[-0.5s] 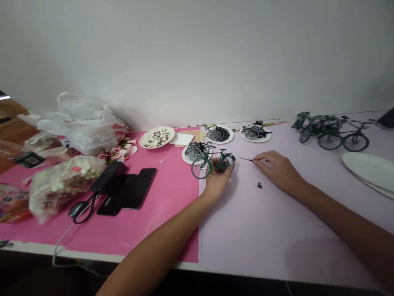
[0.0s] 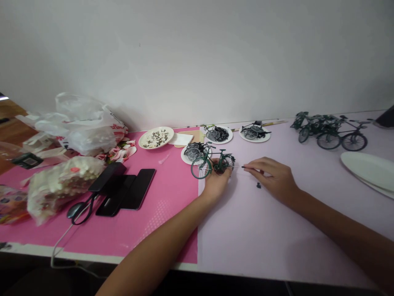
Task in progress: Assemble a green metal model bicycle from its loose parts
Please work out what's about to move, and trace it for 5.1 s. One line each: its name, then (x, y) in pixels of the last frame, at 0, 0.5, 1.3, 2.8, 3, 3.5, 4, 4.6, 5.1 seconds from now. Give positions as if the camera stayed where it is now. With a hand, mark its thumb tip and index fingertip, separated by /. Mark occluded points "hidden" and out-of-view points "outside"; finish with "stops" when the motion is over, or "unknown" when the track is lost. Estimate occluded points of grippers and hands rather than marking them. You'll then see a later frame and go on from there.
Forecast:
green metal model bicycle: (212, 163) (212, 163) (219, 166) (223, 165) (224, 164) (234, 158) (230, 161) (234, 164) (241, 167)
small black screwdriver: (254, 169) (254, 170) (245, 173) (262, 157) (266, 156) (268, 161) (255, 173) (258, 161) (250, 173)
left hand: (230, 168)/(221, 162) (232, 168)/(221, 162) (236, 172)/(228, 165) (236, 178)/(227, 162) (236, 174)/(227, 161) (241, 168)/(235, 162) (237, 167)/(227, 161) (242, 170)/(236, 163) (248, 177)/(246, 170)
right hand: (247, 170)/(244, 170) (247, 171)/(242, 171) (244, 171)/(255, 180) (244, 170)/(260, 169) (245, 168)/(265, 167) (249, 166)/(255, 166) (258, 182)/(245, 179) (255, 163)/(251, 160) (247, 173)/(243, 174)

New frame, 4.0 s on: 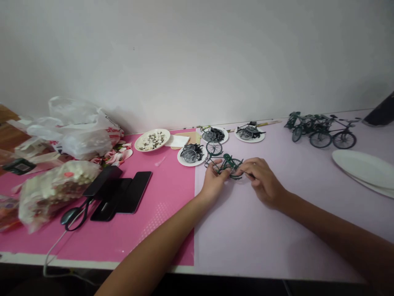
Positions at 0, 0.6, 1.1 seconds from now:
green metal model bicycle: (225, 162) (230, 165) (236, 168)
small black screwdriver: (249, 173) (252, 161) (245, 173)
left hand: (233, 168)/(223, 161) (237, 170)/(231, 164) (243, 177)/(241, 170)
right hand: (252, 182)/(240, 179) (249, 163)/(246, 160) (241, 174)/(238, 175)

